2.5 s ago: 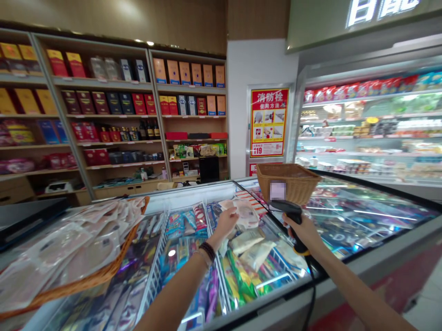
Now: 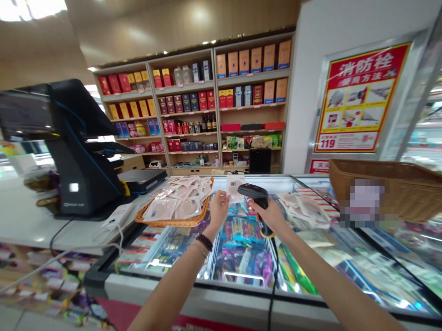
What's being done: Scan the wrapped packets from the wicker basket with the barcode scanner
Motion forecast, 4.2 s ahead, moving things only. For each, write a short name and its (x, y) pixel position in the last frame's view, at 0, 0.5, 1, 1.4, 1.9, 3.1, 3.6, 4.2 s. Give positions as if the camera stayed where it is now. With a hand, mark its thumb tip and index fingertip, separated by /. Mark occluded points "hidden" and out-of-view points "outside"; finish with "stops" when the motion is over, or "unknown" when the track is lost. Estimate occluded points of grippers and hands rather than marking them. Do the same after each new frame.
black handheld barcode scanner: (258, 199) (278, 200) (354, 209) (409, 228) (371, 222) (239, 202) (242, 202) (265, 204)
clear wrapped flat packet: (235, 188) (249, 188) (282, 189) (294, 200) (291, 201) hidden hidden hidden
clear wrapped flat packet: hidden hidden hidden hidden hidden (160, 207) (185, 193) (232, 191)
left hand: (229, 195)/(224, 197) (242, 196)/(239, 197) (281, 192)/(271, 193) (314, 206)/(311, 206) (288, 208)/(291, 203) (160, 210)/(158, 201) (183, 191)/(177, 190) (230, 189)/(227, 190)
right hand: (249, 201)/(254, 209) (267, 201)/(272, 208) (338, 207)/(344, 218) (385, 221)/(394, 234) (354, 217)/(361, 231) (231, 207)/(236, 211) (233, 207)/(239, 212) (257, 208)/(262, 215)

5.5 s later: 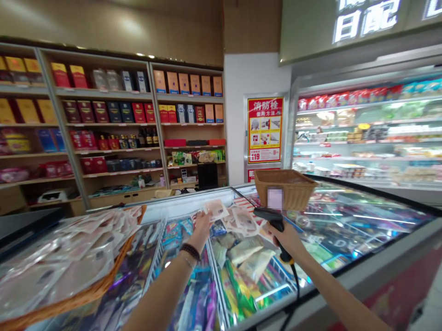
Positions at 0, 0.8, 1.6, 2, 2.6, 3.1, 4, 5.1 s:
black handheld barcode scanner: (274, 222) (281, 227) (189, 225) (182, 234) (175, 234) (176, 234) (225, 226) (270, 223)
clear wrapped flat packet: hidden hidden (100, 260) (95, 261) (121, 238) (150, 235) hidden (249, 239)
right hand: (265, 223)/(271, 233) (272, 228)/(278, 237) (179, 232)/(185, 239) (173, 243)/(177, 248) (164, 244)/(170, 251) (165, 243)/(173, 249) (217, 230)/(222, 238) (260, 224)/(267, 235)

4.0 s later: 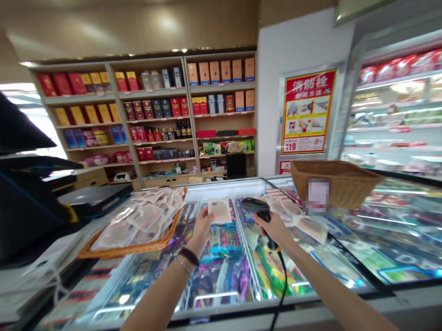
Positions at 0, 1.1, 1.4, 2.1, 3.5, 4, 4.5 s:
black handheld barcode scanner: (261, 211) (313, 215) (277, 202) (206, 212) (202, 218) (245, 206) (323, 211)
clear wrapped flat packet: hidden hidden hidden (148, 221) hidden (191, 198) (255, 203)
right hand: (253, 214)/(258, 222) (301, 215)/(308, 226) (265, 202)/(273, 211) (195, 218)/(203, 223) (191, 225)/(198, 234) (235, 210)/(242, 219) (310, 210)/(315, 222)

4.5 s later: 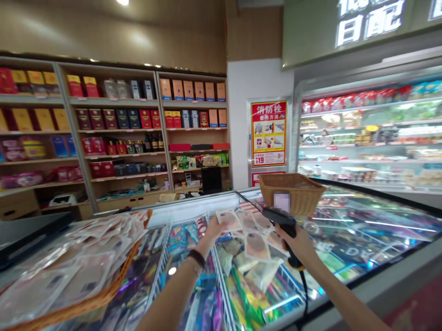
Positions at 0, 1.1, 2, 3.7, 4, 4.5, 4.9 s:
black handheld barcode scanner: (285, 224) (229, 227) (158, 257) (201, 225) (244, 213) (293, 224) (273, 225)
clear wrapped flat packet: hidden hidden (94, 271) (152, 230) (202, 218) (244, 223) hidden
left hand: (230, 220)/(226, 217) (166, 242)/(172, 235) (88, 266)/(91, 259) (151, 226)/(147, 226) (195, 215)/(192, 215) (243, 216)/(243, 219) (225, 229)/(226, 230)
right hand: (274, 226)/(280, 237) (220, 232)/(227, 242) (145, 270)/(155, 272) (193, 233)/(199, 239) (235, 216)/(242, 226) (281, 222)/(286, 234) (263, 225)/(268, 236)

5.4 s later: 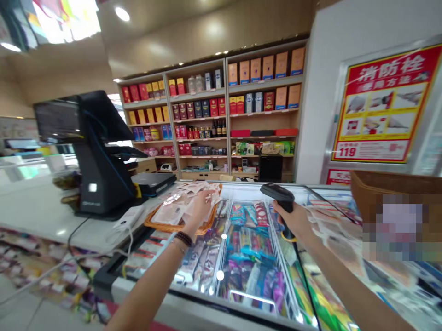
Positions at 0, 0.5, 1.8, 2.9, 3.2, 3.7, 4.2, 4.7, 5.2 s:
black handheld barcode scanner: (283, 200) (231, 215) (237, 218) (411, 237) (415, 243) (333, 214) (256, 206) (230, 220) (232, 220)
clear wrapped flat packet: hidden (197, 206) hidden (308, 206) (313, 217) hidden hidden hidden hidden
clear wrapped flat packet: hidden hidden hidden hidden hidden hidden (197, 212) (199, 211) (204, 201)
left hand: (211, 200)/(214, 193) (196, 212)/(191, 202) unknown
right hand: (272, 202)/(277, 211) (226, 221)/(230, 225) (235, 226)/(236, 222) (392, 233)/(400, 250) (394, 240)/(405, 257) (322, 215)/(329, 227) (249, 210)/(253, 217) (229, 229)/(229, 223) (231, 229)/(231, 223)

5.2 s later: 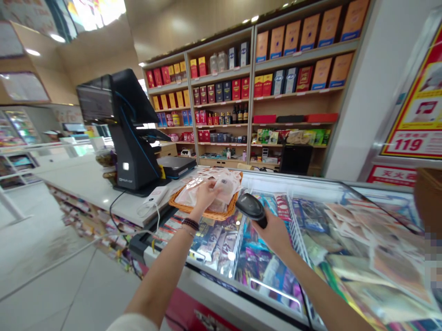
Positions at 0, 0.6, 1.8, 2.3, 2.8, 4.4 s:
black handheld barcode scanner: (255, 210) (257, 208) outside outside hidden (244, 210)
clear wrapped flat packet: (224, 188) (230, 188) (323, 196) (355, 218) hidden hidden
left hand: (221, 189)/(219, 187) (227, 195)/(222, 193) (321, 194)/(316, 195) (346, 216)/(350, 221) (271, 193)/(277, 191) (213, 193)/(207, 188)
right hand: (253, 219)/(253, 213) (254, 217)/(255, 213) outside outside unknown

